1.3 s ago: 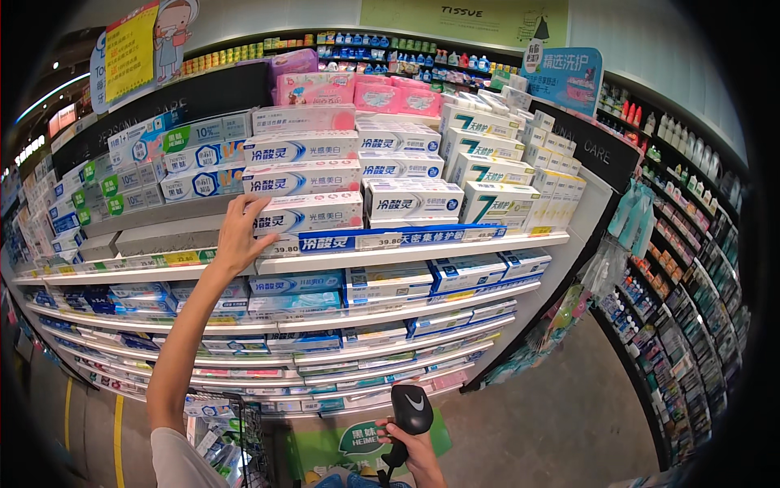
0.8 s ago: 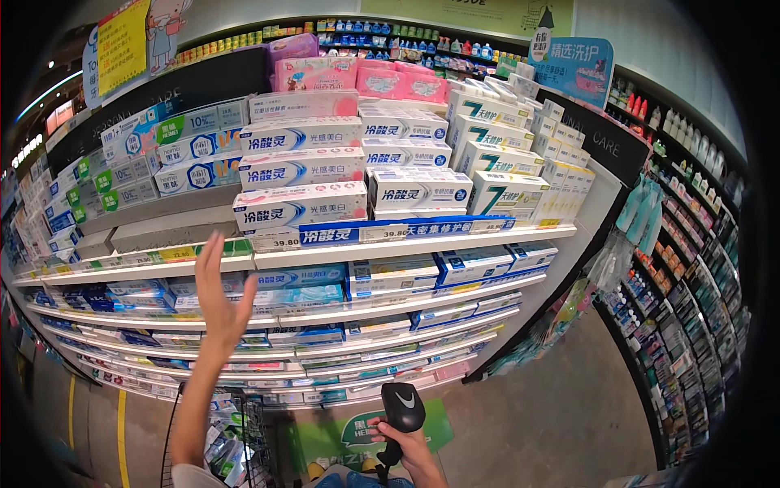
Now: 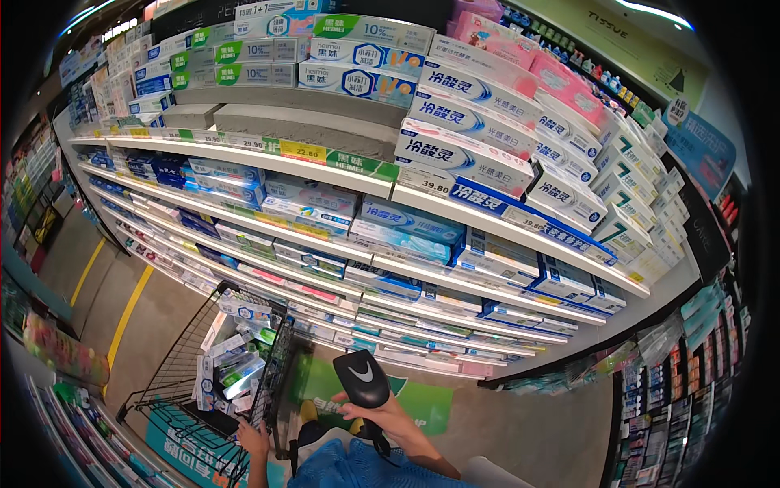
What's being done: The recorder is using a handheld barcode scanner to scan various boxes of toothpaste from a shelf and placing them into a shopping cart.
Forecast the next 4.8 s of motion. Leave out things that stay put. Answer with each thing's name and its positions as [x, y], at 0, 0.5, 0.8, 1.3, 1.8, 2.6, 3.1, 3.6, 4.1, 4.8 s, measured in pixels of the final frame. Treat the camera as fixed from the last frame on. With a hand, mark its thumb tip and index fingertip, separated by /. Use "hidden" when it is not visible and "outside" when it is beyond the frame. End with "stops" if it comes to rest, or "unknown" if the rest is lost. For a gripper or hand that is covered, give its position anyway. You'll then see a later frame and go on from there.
black handheld barcode scanner: [362, 381] [389, 386] [389, 380] [325, 374] [288, 353] [263, 343] [268, 342] [280, 350] [280, 363] [353, 361]
black wire shopping cart: [217, 372] [221, 376] [214, 385] [215, 391] [202, 386] [204, 365] stops
white and pink toothpaste box: hidden hidden hidden [199, 382] [199, 382] [199, 382] [199, 382] [204, 367] [188, 364] [261, 380]
white and blue toothpaste box: [206, 382] [206, 382] [206, 382] [206, 382] [206, 382] [192, 368] [197, 367] [198, 380] stops
left hand: [265, 427]/[243, 419] [250, 421]/[244, 427] [258, 416]/[253, 423] [261, 419]/[254, 425] [258, 409]/[252, 415] [205, 393]/[193, 394] [226, 397]/[211, 394] [206, 387]/[194, 386] [190, 380]/[181, 381] [208, 379]/[225, 376]
right hand: [348, 407]/[344, 384] [370, 407]/[369, 389] [373, 402]/[371, 388] [315, 398]/[313, 386] [278, 378]/[280, 367] [255, 369]/[261, 361] [259, 366]/[265, 359] [271, 373]/[277, 364] [272, 385]/[276, 376] [329, 384]/[335, 349]

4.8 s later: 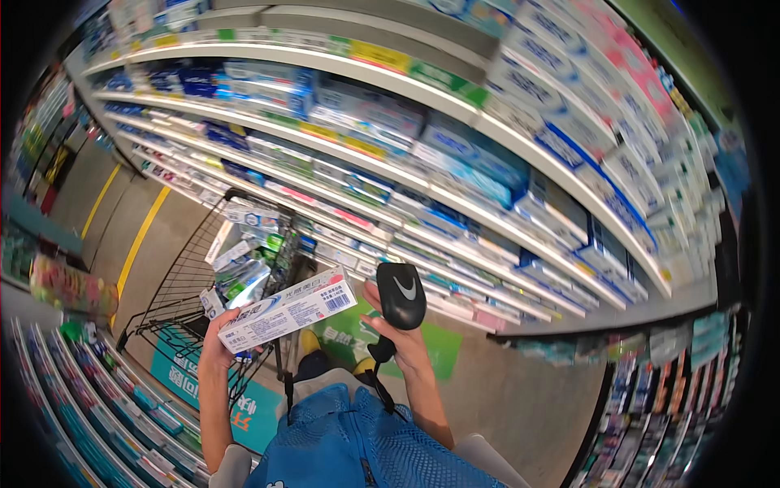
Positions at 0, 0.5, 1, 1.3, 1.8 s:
black handheld barcode scanner: [400, 298] [420, 375] [446, 350] [455, 341] [502, 351]
white and pink toothpaste box: [288, 310] [327, 311] [335, 313] [365, 347] [478, 188]
left hand: [230, 309]/[247, 305] [277, 299]/[290, 305] [286, 306]/[289, 308] [326, 345]/[331, 325] [430, 228]/[425, 167]
right hand: [372, 322]/[381, 283] [399, 403]/[402, 381] [422, 367]/[424, 345] [429, 356]/[438, 334] [479, 356]/[484, 337]

